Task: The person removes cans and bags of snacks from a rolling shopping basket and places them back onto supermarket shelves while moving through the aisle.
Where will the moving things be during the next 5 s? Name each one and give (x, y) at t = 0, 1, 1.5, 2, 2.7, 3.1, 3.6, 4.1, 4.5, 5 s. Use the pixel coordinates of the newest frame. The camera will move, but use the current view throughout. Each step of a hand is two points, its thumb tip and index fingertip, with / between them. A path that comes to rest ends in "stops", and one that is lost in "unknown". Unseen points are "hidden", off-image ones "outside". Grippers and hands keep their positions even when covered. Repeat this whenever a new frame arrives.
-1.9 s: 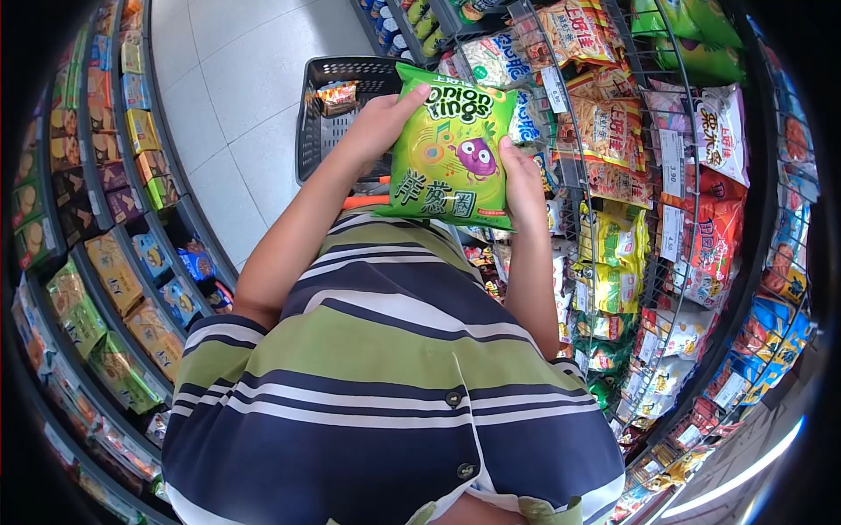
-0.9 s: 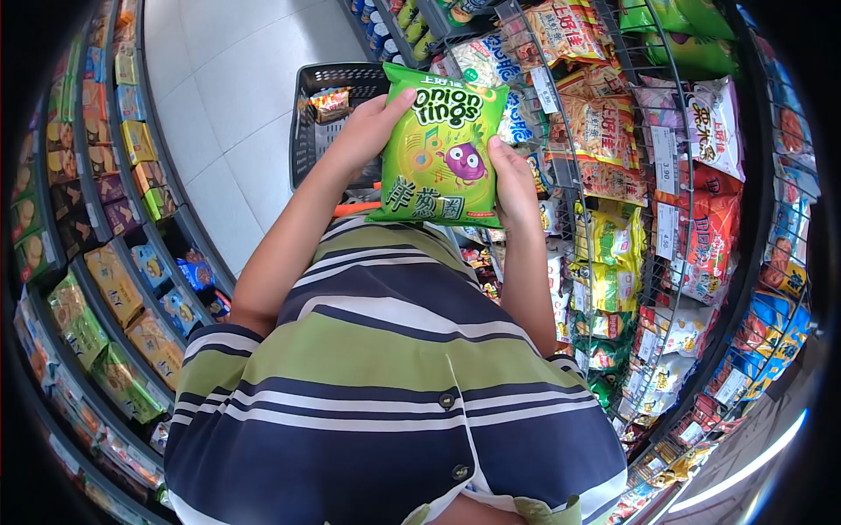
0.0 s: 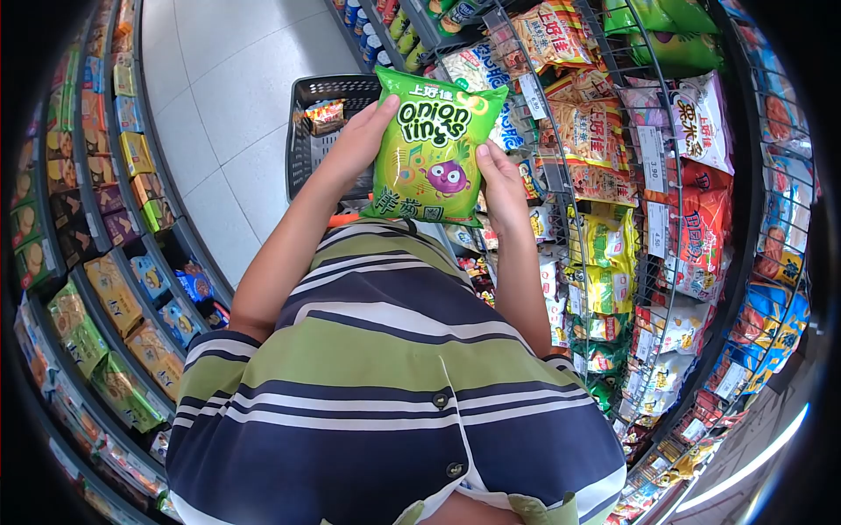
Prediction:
green onion rings bag: (432, 148) (434, 152) (432, 156) (431, 156) (538, 94) hidden outside outside (637, 21) (637, 21)
left hand: (397, 96)/(408, 103) (398, 102)/(408, 110) (395, 103)/(407, 118) (394, 105)/(406, 119) (405, 111)/(418, 104) (425, 139)/(429, 136) (409, 145)/(410, 137) (409, 146)/(408, 138) (402, 146)/(399, 140) (413, 158)/(410, 152)
right hand: (479, 145)/(467, 133) (483, 149)/(465, 143) (484, 150)/(465, 149) (478, 152)/(465, 147) (538, 133)/(573, 108) (707, 38)/(726, 46) outside/(702, 14) (652, 1)/(658, 12) (685, 55)/(715, 74) (683, 141)/(688, 148)

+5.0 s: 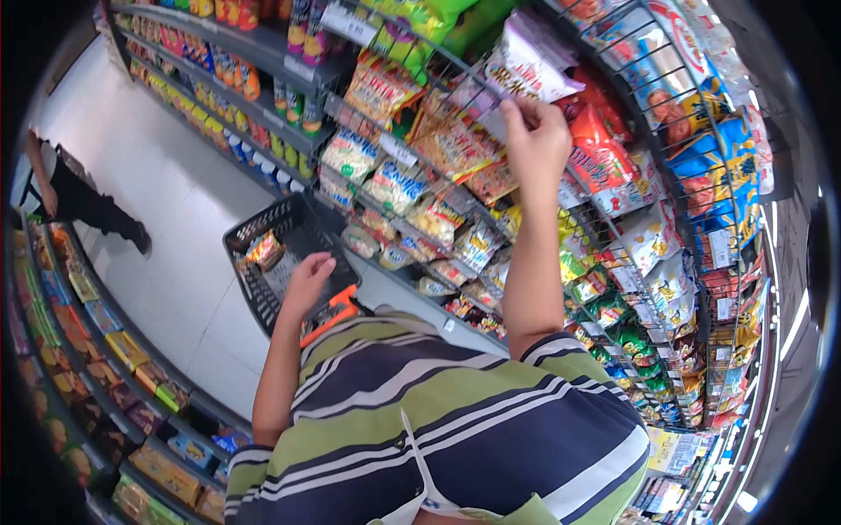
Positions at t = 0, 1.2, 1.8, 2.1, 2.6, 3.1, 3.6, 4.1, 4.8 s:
yellow and red striped snack bag: (263, 249) (263, 249) (271, 248) (280, 252) (276, 250) (351, 240) (364, 274) (406, 258) (495, 233)
left hand: (332, 262)/(330, 257) (283, 247)/(280, 250) (268, 251)/(259, 248) (281, 259)/(273, 256) (264, 251)/(263, 250) (331, 242)/(329, 223) (347, 276)/(343, 255) (393, 253)/(393, 234) (457, 166)/(440, 154)
right hand: (509, 105)/(522, 104) (354, 254)/(355, 259) (372, 314)/(374, 320) (364, 323)/(371, 316) (364, 298)/(366, 295) (473, 181)/(496, 177) (452, 149)/(469, 136) (451, 215)/(472, 184) (511, 247)/(507, 221)

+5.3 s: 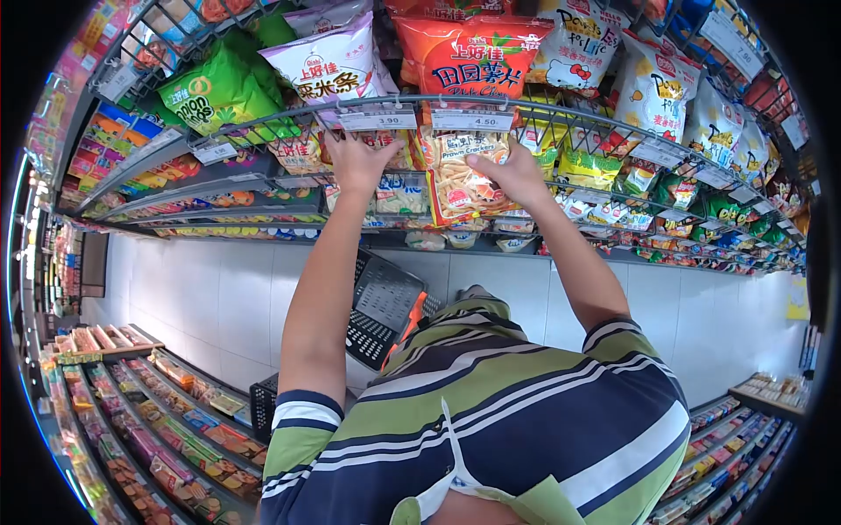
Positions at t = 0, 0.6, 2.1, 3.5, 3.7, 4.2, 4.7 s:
yellow and red striped snack bag: (469, 171) (459, 158) (452, 146) (463, 145) stops
left hand: (398, 144)/(356, 116) (379, 131)/(362, 116) (382, 134)/(366, 125) (349, 134)/(341, 133) (347, 149)/(329, 147) (351, 135)/(344, 146) (347, 138)/(336, 156)
right hand: (471, 158)/(483, 148) (466, 138)/(477, 123) (450, 155)/(478, 129) (383, 138)/(400, 129) (382, 145)/(400, 137) (475, 180)/(492, 157) (442, 189)/(454, 161)

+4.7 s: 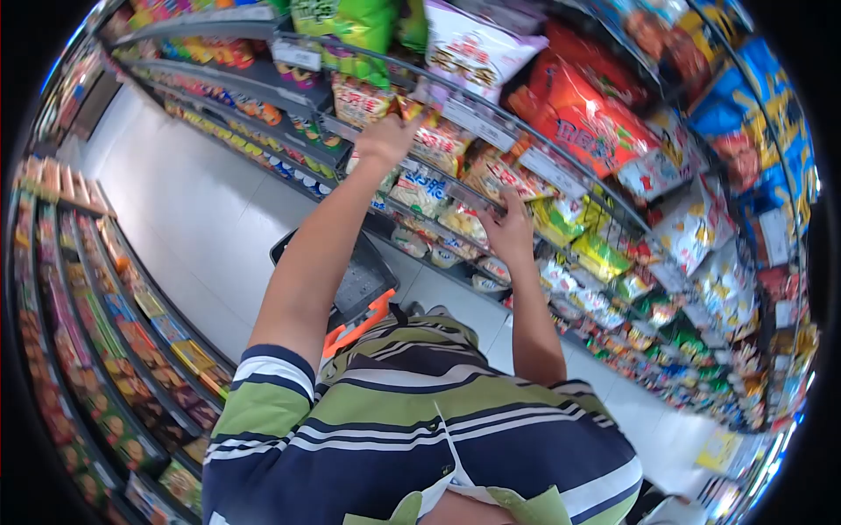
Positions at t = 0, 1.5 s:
black rolling basket with orange handle: (348, 280) (319, 277)
left hand: (423, 119)/(397, 128) (351, 345)/(338, 334)
right hand: (481, 212)/(502, 193) (459, 204)/(465, 195)

